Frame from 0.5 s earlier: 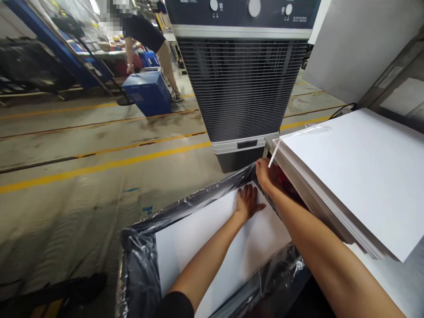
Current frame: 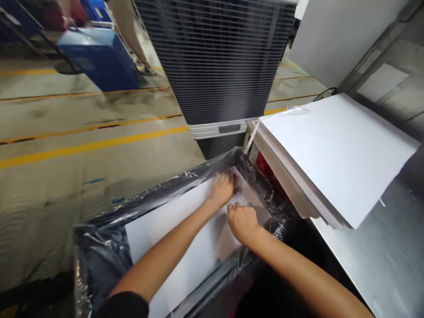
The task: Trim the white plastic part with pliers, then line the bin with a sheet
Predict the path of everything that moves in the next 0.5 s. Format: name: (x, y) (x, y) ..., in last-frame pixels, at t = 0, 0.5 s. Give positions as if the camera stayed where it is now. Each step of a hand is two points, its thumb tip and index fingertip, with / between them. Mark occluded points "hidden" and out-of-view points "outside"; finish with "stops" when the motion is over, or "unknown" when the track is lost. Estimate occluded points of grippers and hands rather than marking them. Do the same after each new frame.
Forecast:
white sheet: (192, 238) (202, 235)
left hand: (233, 189)/(233, 178) (170, 255)/(164, 230)
right hand: (232, 218)/(234, 211) (249, 230)/(253, 223)

